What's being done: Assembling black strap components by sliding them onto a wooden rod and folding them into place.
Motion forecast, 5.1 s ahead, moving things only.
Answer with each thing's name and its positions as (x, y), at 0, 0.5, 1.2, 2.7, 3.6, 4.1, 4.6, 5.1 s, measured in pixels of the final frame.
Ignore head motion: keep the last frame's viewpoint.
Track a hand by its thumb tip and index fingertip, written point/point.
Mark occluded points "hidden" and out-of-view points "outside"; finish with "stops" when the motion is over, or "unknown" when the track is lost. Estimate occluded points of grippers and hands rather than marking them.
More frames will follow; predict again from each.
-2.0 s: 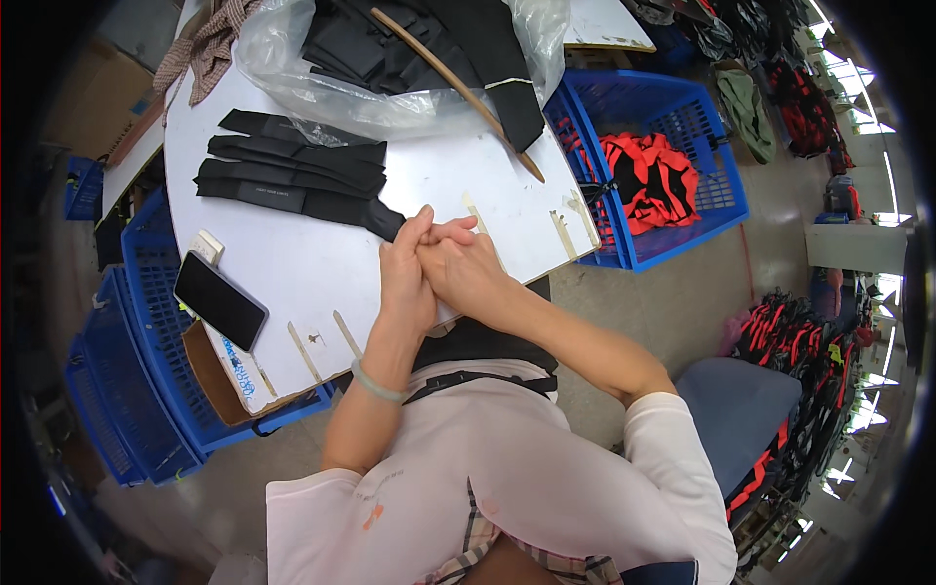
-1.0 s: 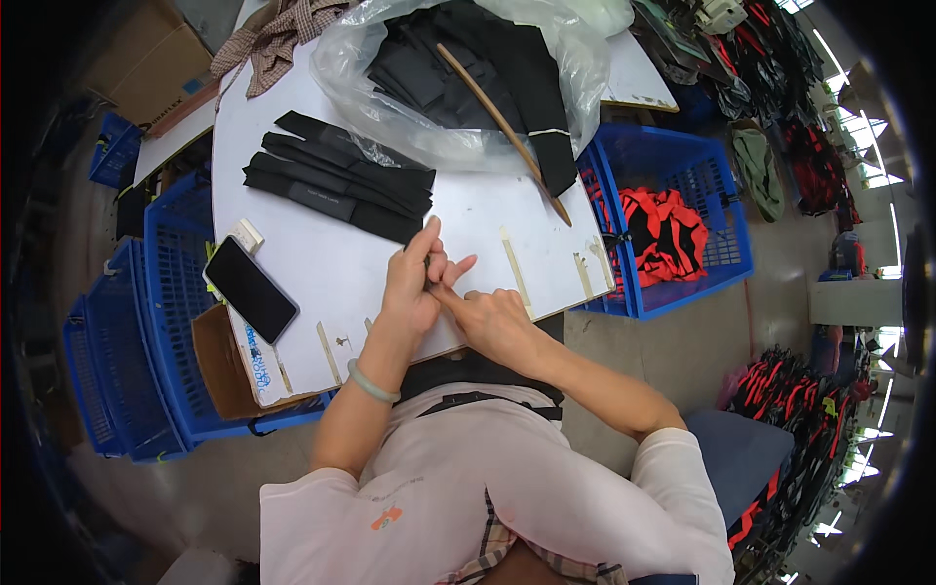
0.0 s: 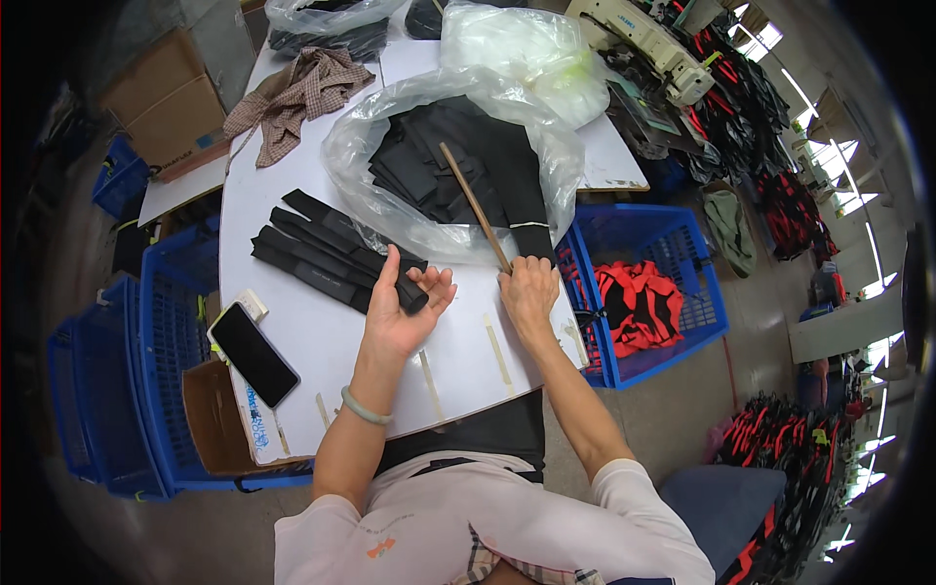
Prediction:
wooden rod: (484, 222) (467, 337) (439, 336) (421, 303) (446, 298) (469, 332) (482, 293) (470, 299)
short black fabric sleeve: (408, 292) (375, 280) (380, 286) (349, 257) (411, 248) (364, 249) (350, 280) (335, 259)
left hand: (390, 247)/(408, 278) (354, 237)/(370, 263) (365, 241)/(380, 276) (407, 270)/(403, 300) (394, 247)/(422, 245) (353, 242)/(371, 249) (335, 269)/(345, 273) (331, 265)/(333, 261)
right hand: (506, 277)/(518, 268) (547, 390)/(540, 365) (493, 388)/(483, 362) (492, 368)/(481, 342) (487, 369)/(467, 363) (521, 377)/(513, 363) (497, 307)/(496, 291) (489, 316)/(488, 304)

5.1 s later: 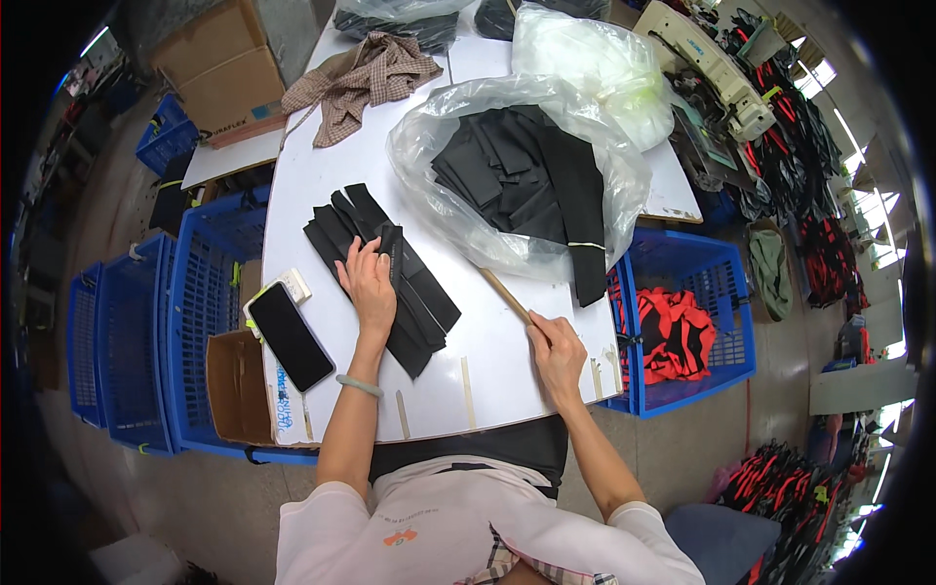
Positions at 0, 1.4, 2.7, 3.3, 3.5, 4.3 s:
wooden rod: (519, 310) (499, 293) stops
short black fabric sleeve: (389, 252) (504, 295) (559, 246) (511, 325) (519, 338) (513, 371)
long black strap: hidden (580, 188) (662, 180) (573, 358) (560, 380) (549, 386)
left hand: (385, 257)/(386, 253) (514, 284)/(531, 291) (562, 220)/(571, 219) (532, 332)/(528, 337) (532, 354)/(527, 361) (502, 329)/(513, 340)
right hand: (536, 331)/(536, 318) (565, 205)/(573, 196) (676, 191)/(675, 184) (595, 368)/(595, 369) (555, 398)/(575, 368) (550, 394)/(561, 396)

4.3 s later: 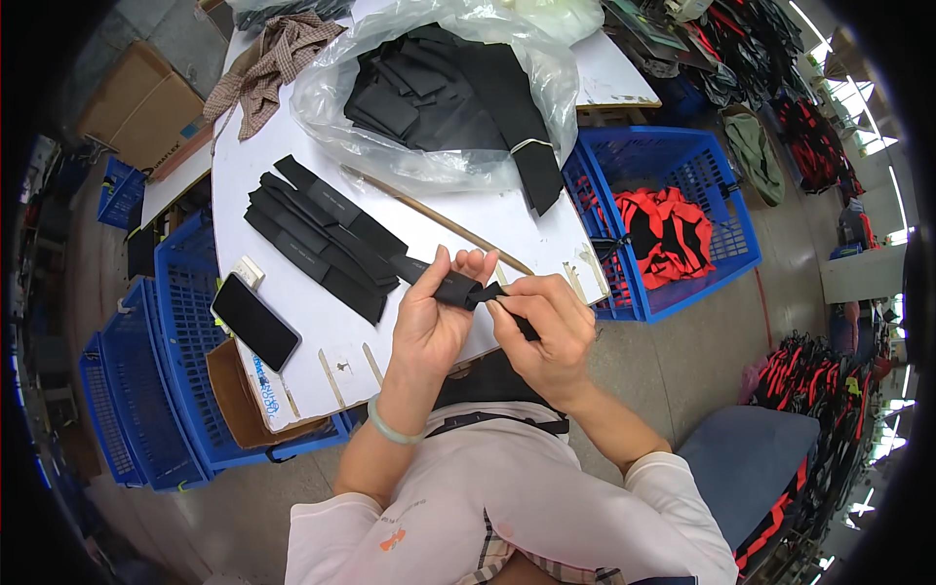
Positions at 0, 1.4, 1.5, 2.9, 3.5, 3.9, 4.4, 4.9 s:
short black fabric sleeve: (450, 288) (368, 220) (376, 219) (478, 290) (300, 240) stops
long black strap: (490, 294) (449, 289) (453, 288) (478, 274) (314, 253) stops
short black fabric sleeve: hidden hidden hidden hidden hidden (471, 144) (484, 247) (488, 262)
left hand: (437, 248)/(453, 257) (438, 219)/(437, 232) (442, 222)/(440, 234) (489, 270)/(517, 287) (312, 254)/(294, 254) (365, 249)/(363, 244) (476, 245)/(490, 245) (485, 267)/(498, 268)
right hand: (502, 305)/(512, 304) (458, 331)/(449, 287) (461, 338)/(455, 293) (463, 246)/(467, 248) (487, 161)/(486, 145) (480, 150)/(484, 143) (518, 303)/(510, 267) (525, 315)/(498, 297)

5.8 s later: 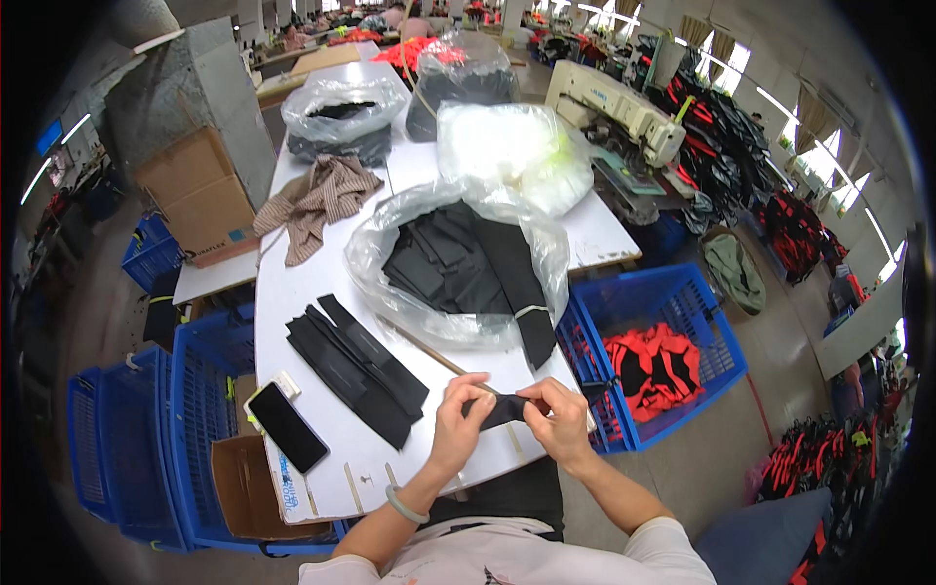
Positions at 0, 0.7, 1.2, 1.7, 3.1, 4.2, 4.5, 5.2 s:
short black fabric sleeve: (502, 409) (479, 379) (482, 367) (443, 419) (475, 383) (473, 356) (460, 372) (470, 377)
left hand: (494, 401)/(490, 398) (501, 410)/(489, 383) (478, 404)/(479, 393) (460, 414)/(461, 420) (464, 410)/(471, 402) (461, 381)/(468, 376) (468, 397)/(467, 399) (483, 402)/(483, 413)
right hand: (534, 402)/(529, 395) (510, 399)/(505, 387) (496, 396)/(493, 389) (472, 413)/(467, 409) (469, 405)/(481, 409) (489, 380)/(507, 362) (494, 388)/(503, 372) (496, 407)/(497, 381)

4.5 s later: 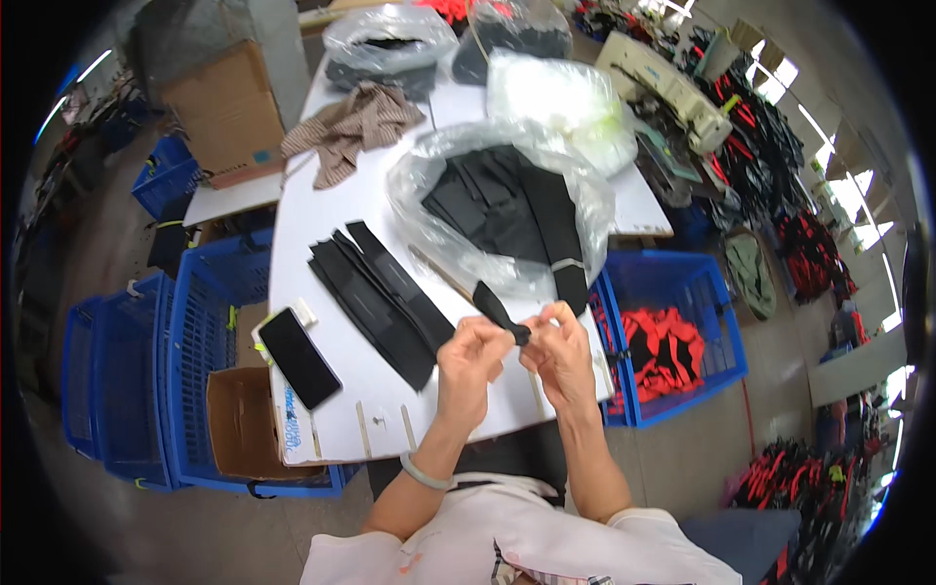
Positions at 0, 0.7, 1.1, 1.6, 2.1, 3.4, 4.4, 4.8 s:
short black fabric sleeve: (499, 313) (505, 321) (502, 332) (496, 330) (503, 347) (527, 342) (534, 328) (527, 317)
left hand: (504, 340)/(503, 343) (517, 349)/(514, 361) (504, 339)/(502, 355) (496, 353)/(494, 358) (493, 349)/(496, 363) (518, 350)/(508, 346) (514, 355)/(514, 350) (521, 350)/(517, 345)
right hand: (534, 335)/(543, 319) (528, 356)/(534, 328) (522, 360)/(526, 318) (510, 368)/(522, 322) (519, 367)/(508, 331) (542, 362)/(528, 319) (529, 354)/(542, 334) (536, 355)/(542, 352)

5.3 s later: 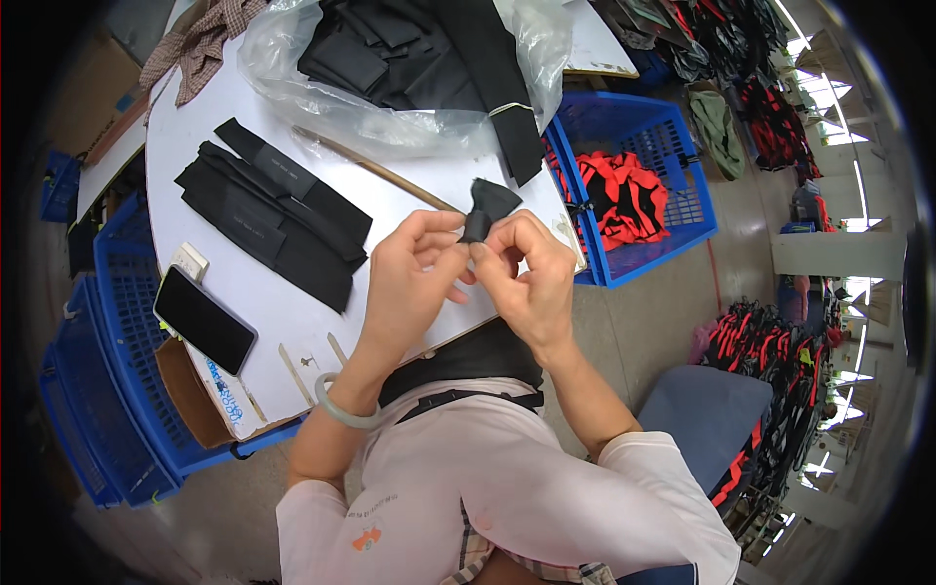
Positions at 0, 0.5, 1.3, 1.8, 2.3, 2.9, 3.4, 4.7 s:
short black fabric sleeve: (487, 209) (489, 220) (485, 244) (481, 241) (476, 237) (476, 241) (466, 241) (392, 200)
left hand: (464, 250)/(465, 236) (459, 242)/(461, 228) (456, 259)/(475, 234) (452, 256)/(471, 228) (446, 250)/(468, 224) (425, 244)/(456, 222) (451, 215)/(464, 180) (385, 148)/(396, 185)
right hand: (485, 250)/(501, 255) (486, 252)/(502, 259) (514, 248)/(517, 240) (521, 241)/(525, 231) (506, 241)/(513, 224) (503, 270)/(493, 260) (470, 265)/(451, 291) (405, 219)/(402, 211)

